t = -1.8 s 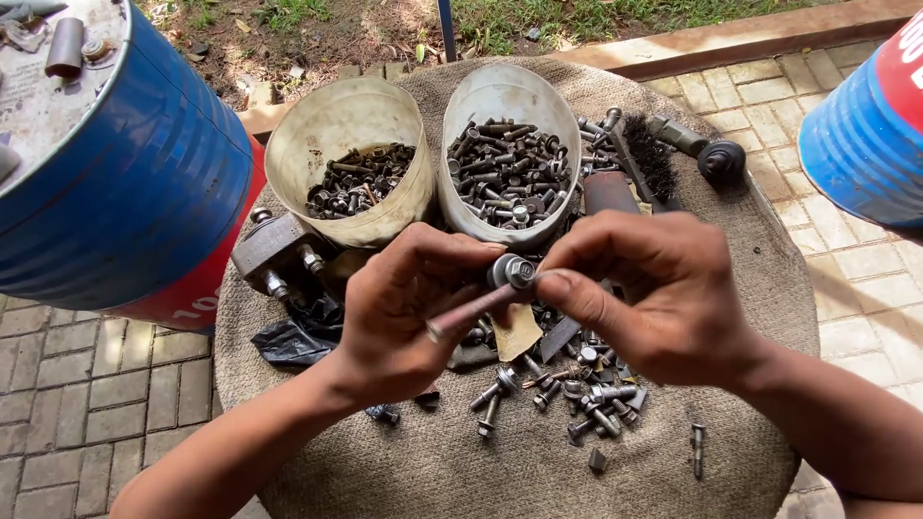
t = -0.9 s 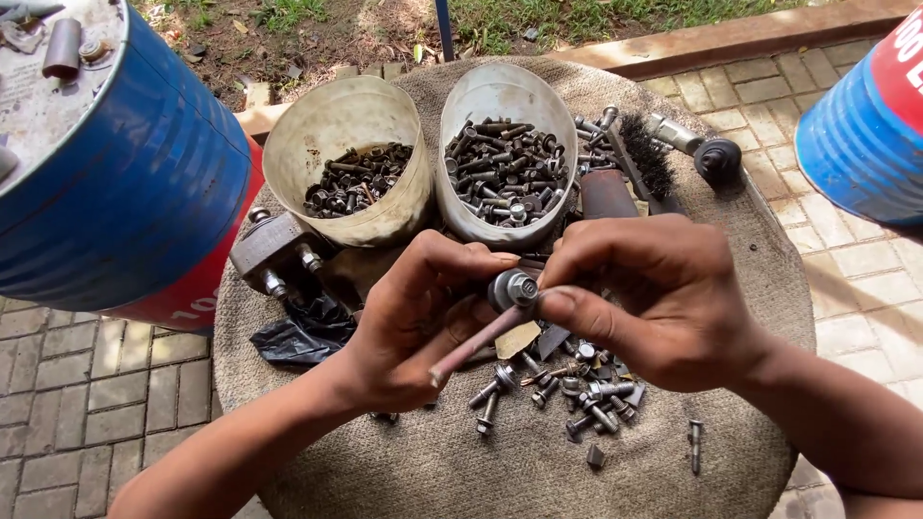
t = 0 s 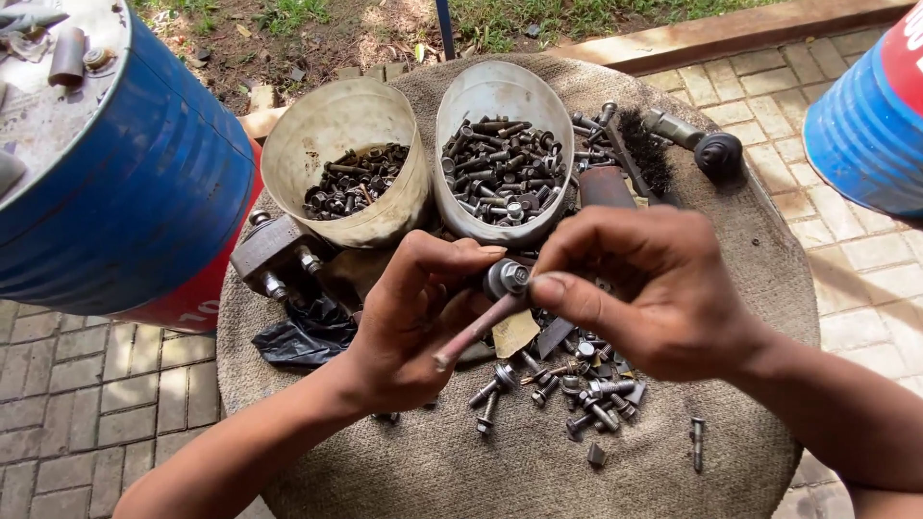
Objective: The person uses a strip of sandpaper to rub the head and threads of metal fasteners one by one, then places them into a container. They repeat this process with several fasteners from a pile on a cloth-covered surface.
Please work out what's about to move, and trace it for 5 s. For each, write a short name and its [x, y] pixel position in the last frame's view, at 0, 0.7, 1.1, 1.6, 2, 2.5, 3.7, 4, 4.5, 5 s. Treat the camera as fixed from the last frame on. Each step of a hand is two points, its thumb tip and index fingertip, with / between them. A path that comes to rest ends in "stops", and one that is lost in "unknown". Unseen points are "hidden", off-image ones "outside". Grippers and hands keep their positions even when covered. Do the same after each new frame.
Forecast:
silver flange bolt with washer: [506, 278] [504, 268] [478, 273] [472, 279] [488, 292] [503, 297] [487, 275] [479, 270] [496, 233] [512, 242]
folded reddish sandpaper strip: [509, 304] [502, 305] [496, 320] [496, 316] [504, 304] [543, 310] [544, 305] [536, 317] [541, 279] [562, 301]
left hand: [488, 308]/[484, 263] [500, 349]/[469, 265] [458, 293]/[443, 255] [443, 299]/[464, 245] [455, 299]/[496, 260] [472, 323]/[491, 270] [459, 296]/[467, 257] [460, 298]/[450, 256] [487, 263]/[463, 218] [506, 293]/[497, 225]
right hand: [535, 293]/[536, 291] [525, 293]/[529, 299] [534, 315]/[535, 306] [524, 324]/[542, 300] [523, 292]/[525, 275] [503, 318]/[520, 271] [526, 307]/[509, 270] [509, 308]/[497, 273] [519, 266]/[512, 238] [532, 289]/[536, 258]

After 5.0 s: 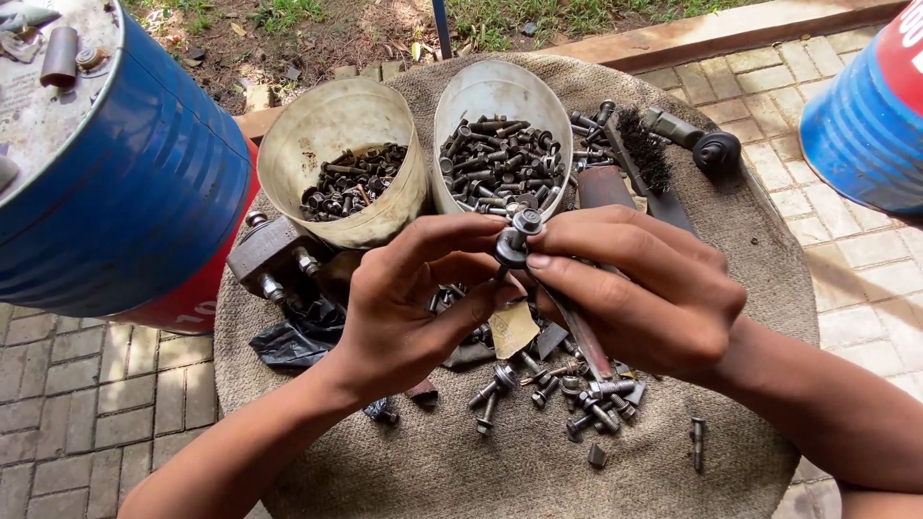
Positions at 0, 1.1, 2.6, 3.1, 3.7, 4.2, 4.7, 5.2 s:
silver flange bolt with washer: [512, 245] [493, 272] [478, 238] [485, 246] [506, 272] [490, 254] [485, 268] [503, 302]
folded reddish sandpaper strip: [562, 306] [568, 319] [565, 276] [558, 284] [553, 283] [554, 293] [561, 239] [530, 289]
left hand: [506, 297]/[497, 228] [491, 279]/[507, 258] [483, 262]/[488, 242] [489, 269]/[493, 248] [508, 290]/[510, 277] [490, 270]/[504, 265] [485, 289]/[505, 274] [493, 316]/[514, 302]
right hand: [532, 294]/[536, 262] [577, 380]/[527, 280] [525, 273]/[524, 249] [524, 283]/[526, 246] [532, 291]/[527, 264] [525, 302]/[523, 271] [538, 242]/[539, 223] [543, 316]/[534, 302]

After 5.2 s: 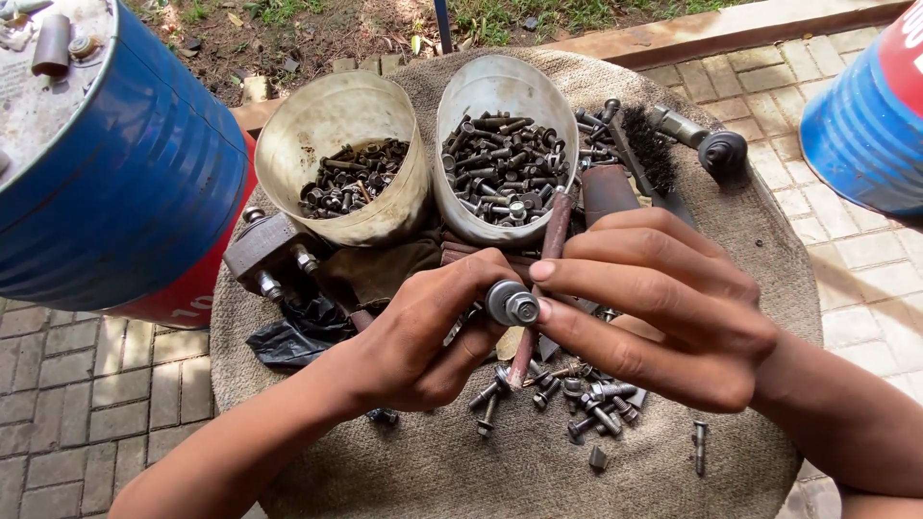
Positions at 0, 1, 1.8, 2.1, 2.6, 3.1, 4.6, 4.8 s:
silver flange bolt with washer: [509, 303] [516, 302] [493, 279] [501, 298] [520, 306] [511, 297] stops
folded reddish sandpaper strip: [539, 291] [552, 273] [530, 297] [564, 288] [564, 272] [538, 289] [552, 270] [555, 268]
left hand: [499, 317]/[520, 303] [503, 308]/[525, 301] [487, 290]/[502, 278] [488, 302]/[510, 283] [509, 315]/[523, 298] [507, 301]/[502, 287] [509, 302]/[508, 288] [500, 304]/[518, 293]
right hand: [552, 319]/[543, 305] [553, 289]/[548, 278] [530, 307]/[534, 302] [579, 331]/[571, 306] [565, 298]/[562, 281] [539, 297]/[553, 293] [549, 274]/[553, 264] [557, 281]/[555, 263]

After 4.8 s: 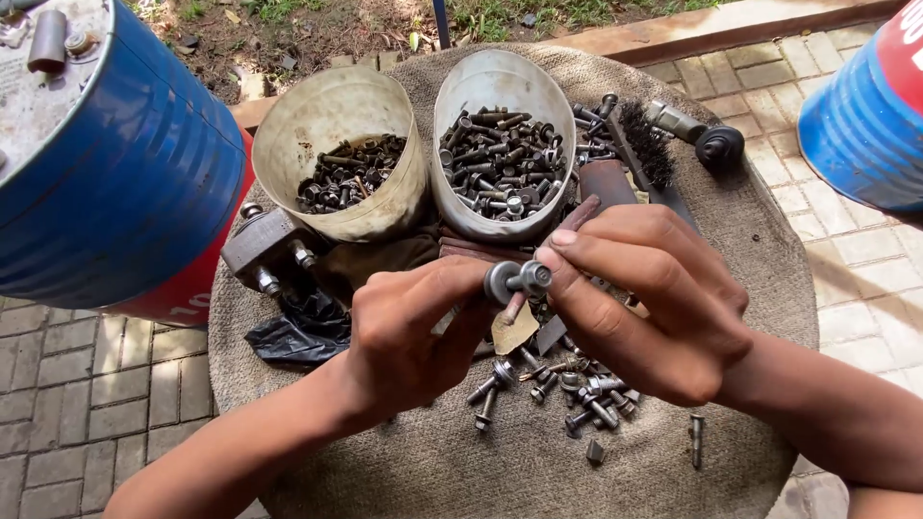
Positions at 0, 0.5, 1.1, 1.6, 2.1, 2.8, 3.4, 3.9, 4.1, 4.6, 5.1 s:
silver flange bolt with washer: [506, 283] [515, 313] [520, 331] [515, 334] [507, 310] [521, 320] [514, 309] [509, 286] [503, 298] [506, 320] [489, 288]
folded reddish sandpaper strip: [548, 257] [545, 294] [550, 297] [543, 322] [577, 225] [556, 269] [543, 293] [546, 275] [553, 243] [574, 312] hidden
left hand: [494, 293]/[512, 282] [493, 318]/[525, 309] [495, 344]/[530, 335] [489, 340]/[519, 343] [485, 327]/[519, 311] [499, 336]/[528, 324] [501, 319]/[526, 317] [496, 311]/[519, 310] [488, 311]/[513, 305] [492, 321]/[526, 302] [475, 298]/[508, 279]
right hand: [550, 269]/[548, 252] [556, 321]/[555, 296] [578, 340]/[560, 309] [567, 358]/[548, 331] [580, 219]/[581, 217] [554, 284]/[554, 272] [549, 290]/[564, 286] [555, 293]/[550, 286] [540, 246]/[551, 251] [556, 325]/[582, 292] unknown

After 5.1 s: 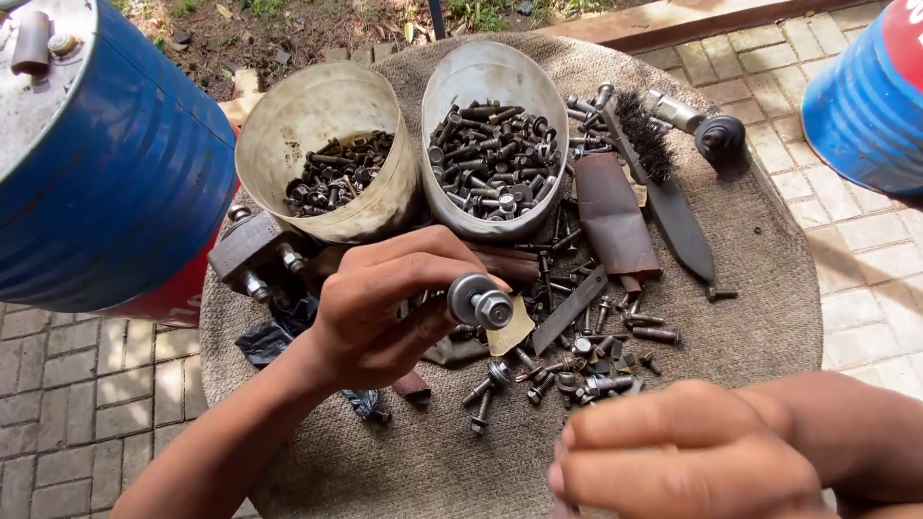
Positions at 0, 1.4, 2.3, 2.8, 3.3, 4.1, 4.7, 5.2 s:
silver flange bolt with washer: [475, 300] [466, 322] [460, 324] [469, 312] [499, 325] [486, 269] [508, 282] [506, 293]
folded reddish sandpaper strip: hidden hidden hidden hidden [555, 357] [585, 293] [536, 283] [540, 274]
left hand: [458, 311]/[494, 289] [458, 321]/[484, 310] [457, 322]/[484, 311] [462, 316]/[495, 301] [487, 333]/[505, 309] [479, 289]/[500, 267] [489, 297]/[516, 273] [489, 313]/[525, 289]

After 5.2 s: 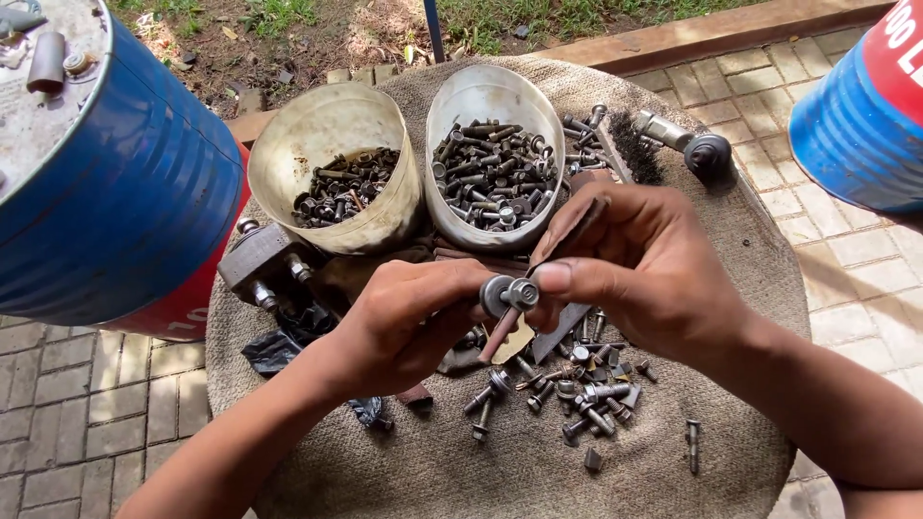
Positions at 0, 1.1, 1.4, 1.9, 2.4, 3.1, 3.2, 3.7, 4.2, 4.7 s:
silver flange bolt with washer: [502, 296] [479, 252] [486, 261] [481, 258] [450, 228] [462, 272] [471, 277] [484, 264] [478, 266] [456, 239]
folded reddish sandpaper strip: [534, 277] [552, 284] [552, 297] [548, 300] [524, 296] [547, 289] [552, 299] [554, 291] [538, 279] [532, 282]
left hand: [487, 314]/[520, 292] [481, 281]/[491, 257] [486, 282]/[495, 261] [483, 285]/[491, 264] [460, 262]/[472, 238] [463, 289]/[483, 254] [469, 294]/[487, 257] [477, 277]/[489, 269] [480, 273]/[464, 275] [464, 257]/[442, 268]
right hand: [545, 280]/[548, 265] [536, 291]/[513, 237] [531, 297]/[515, 252] [531, 301]/[519, 256] [535, 323]/[514, 271] [535, 283]/[513, 233] [522, 296]/[500, 257] [522, 289]/[509, 261] [515, 285]/[496, 262] [518, 282]/[500, 253]

